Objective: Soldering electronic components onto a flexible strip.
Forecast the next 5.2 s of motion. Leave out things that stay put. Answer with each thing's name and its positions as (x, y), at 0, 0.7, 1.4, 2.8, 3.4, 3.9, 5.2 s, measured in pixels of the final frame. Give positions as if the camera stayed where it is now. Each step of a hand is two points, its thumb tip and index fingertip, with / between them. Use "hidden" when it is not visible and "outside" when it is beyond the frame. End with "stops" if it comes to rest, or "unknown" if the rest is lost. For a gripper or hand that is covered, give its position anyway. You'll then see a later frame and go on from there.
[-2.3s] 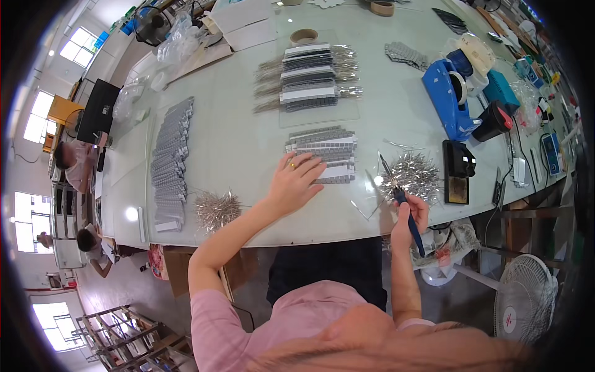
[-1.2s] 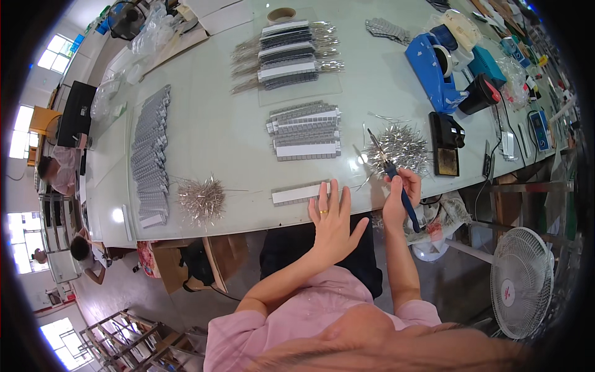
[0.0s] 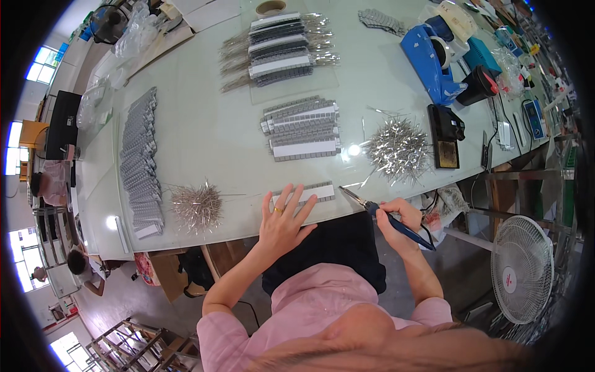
blue-handled soldering iron: (381, 213) (382, 212) (377, 217) (317, 216) (316, 215) (374, 188) (398, 170)
grey and white flexible strip: (303, 195) (304, 194) (305, 194) (302, 193) (302, 193) (305, 195) (281, 64)
thin silver wire lead: (235, 194) (235, 194) (235, 194) (244, 197) (253, 200) (253, 201) hidden
left hand: (313, 224)/(316, 197) (313, 224)/(316, 196) (314, 225)/(317, 196) (279, 223)/(270, 199) (274, 223)/(261, 199) (324, 229)/(316, 202) (274, 68)/(281, 55)
right hand: (378, 211)/(383, 208) (378, 208)/(383, 207) (372, 216)/(379, 212) (313, 217)/(317, 211) (311, 216)/(314, 211) (378, 185)/(378, 181) (401, 169)/(400, 167)

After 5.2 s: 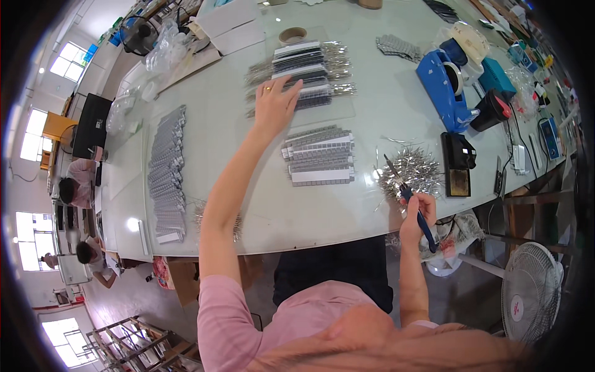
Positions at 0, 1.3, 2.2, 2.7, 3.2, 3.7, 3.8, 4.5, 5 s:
blue-handled soldering iron: (410, 198) (380, 219) (394, 236) (389, 242) (387, 243) (378, 249) (391, 242) (398, 243) (401, 238)
grey and white flexible strip: (321, 177) (320, 202) (321, 211) (322, 211) (322, 211) (323, 211) (323, 211) (322, 217) (319, 218)
left hand: (296, 96)/(302, 83) (320, 238)/(320, 209) (322, 244)/(324, 217) (322, 245)/(325, 218) unknown
right hand: (413, 196)/(413, 194) (371, 222)/(383, 213) (393, 234)/(399, 231) (386, 241)/(392, 236) (384, 242)/(389, 238) (375, 246)/(380, 243) (387, 242)/(393, 239) (398, 241)/(403, 238) (399, 232)/(404, 232)

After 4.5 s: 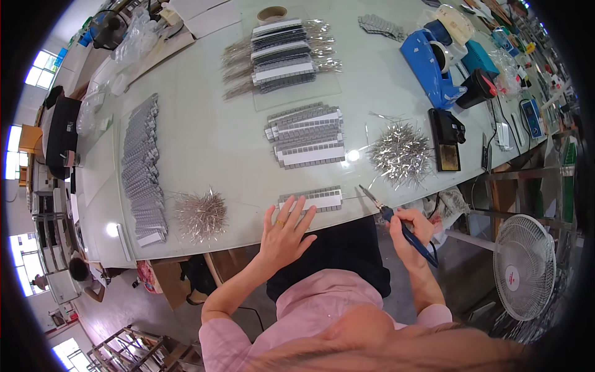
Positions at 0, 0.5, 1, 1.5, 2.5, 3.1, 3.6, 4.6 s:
blue-handled soldering iron: (393, 220) (396, 215) (398, 213) (388, 215) (388, 207) (376, 220) (365, 217) (322, 224)
thin silver wire lead: hidden hidden hidden hidden hidden hidden (239, 201) (268, 204)
right hand: (393, 219)/(398, 216) (393, 209)/(398, 209) (394, 208)/(399, 208) (384, 210)/(389, 209) (387, 201)/(389, 204) (372, 216)/(378, 215) (366, 212)/(367, 213) (317, 223)/(321, 218)

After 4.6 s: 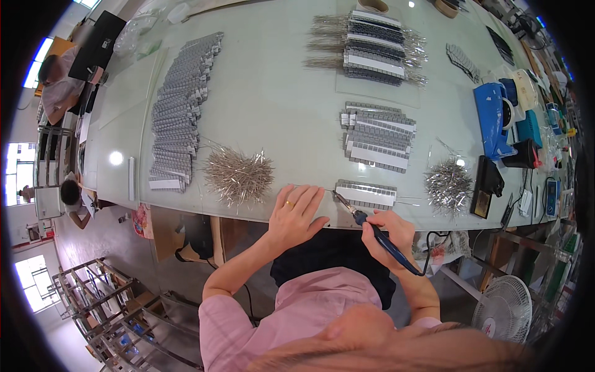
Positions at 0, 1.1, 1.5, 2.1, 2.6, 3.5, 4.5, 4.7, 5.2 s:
blue-handled soldering iron: (370, 226) (416, 218) (416, 221) (412, 223) (400, 223) (369, 237) (361, 235) (361, 236) (409, 226)
thin silver wire lead: (318, 188) (311, 188) (311, 186) (309, 199) (309, 199) hidden hidden hidden (303, 198)
thin silver wire lead: hidden hidden hidden hidden hidden (318, 197) (318, 196) (314, 195) (305, 192)
left hand: (325, 218)/(320, 189) (362, 230)/(367, 200) (359, 231)/(363, 201) (285, 194)/(274, 168) (302, 206)/(291, 175) (324, 225)/(319, 193) (327, 225)/(321, 194) (307, 213)/(297, 185) (356, 237)/(361, 206)
right hand: (364, 223)/(372, 220) (418, 220)/(422, 216) (419, 222)/(422, 217) (415, 224)/(417, 218) (401, 225)/(403, 220) (365, 236)/(373, 231) (358, 233)/(365, 231) (357, 234)/(364, 232) (410, 228)/(414, 223)

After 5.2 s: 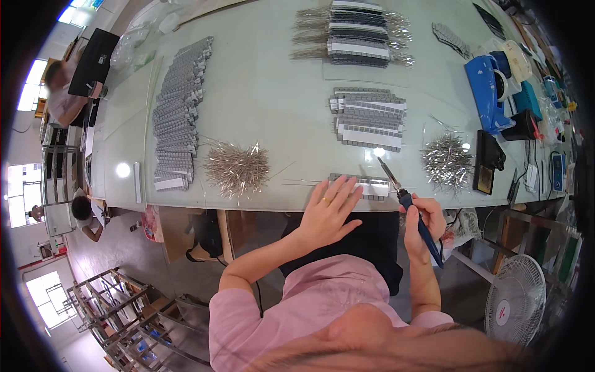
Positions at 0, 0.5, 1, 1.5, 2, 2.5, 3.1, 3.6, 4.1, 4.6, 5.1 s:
blue-handled soldering iron: (409, 205) (417, 206) (422, 202) (414, 202) (419, 204) (402, 208) (373, 221) (364, 220) (363, 220) (408, 215) (415, 214)
thin silver wire lead: (303, 179) (301, 181) (301, 181) (304, 181) (307, 181) (314, 182) (318, 183) (316, 183) (313, 182) (309, 182) (306, 182)
left hand: (357, 221)/(359, 189) (354, 214)/(361, 190) (361, 220)/(361, 184) (350, 218)/(352, 191) (362, 220)/(366, 191) (322, 206)/(314, 180) (324, 208)/(318, 180) unknown
right hand: (410, 207)/(414, 201) (418, 207)/(421, 202) (423, 203)/(426, 198) (416, 204)/(418, 199) (420, 205)/(422, 202) (404, 210)/(407, 204) (373, 218)/(377, 216) (360, 218)/(366, 213) (358, 217)/(364, 215) (410, 216)/(413, 212) (416, 215)/(420, 211)

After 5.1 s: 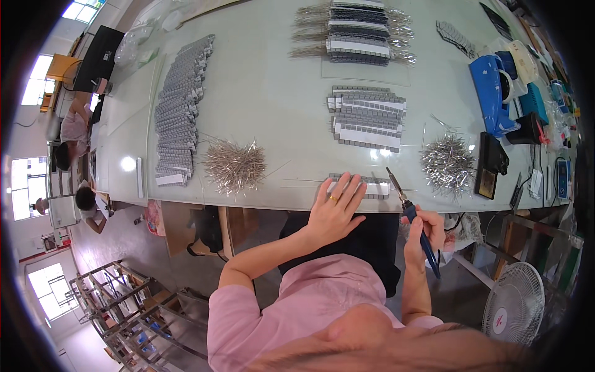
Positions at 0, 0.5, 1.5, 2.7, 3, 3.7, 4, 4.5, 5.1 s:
blue-handled soldering iron: (413, 217) (422, 213) (435, 182) (456, 218) (445, 216) (415, 228) (415, 227) (410, 227) (399, 217)
grey and white flexible strip: (359, 187) (357, 210) (357, 27) (359, 48) stops
grey and white flexible strip: (369, 139) (369, 139) (369, 139) (369, 139) (369, 139) (350, 183) stops
left hand: (361, 217)/(363, 186) (345, 214)/(358, 202) (348, 47)/(354, 37) (414, 209)/(424, 182) (368, 204)/(390, 185) (342, 211)/(355, 188) (343, 212)/(357, 187) (340, 213)/(353, 187) (301, 200)/(296, 173)
right hand: (414, 218)/(418, 214) (424, 214)/(426, 211) (438, 183)/(440, 180) (457, 219)/(463, 215) (446, 218)/(452, 213) (414, 221)/(416, 224) (413, 224)/(418, 225) (405, 223)/(413, 222) (398, 218)/(403, 214)

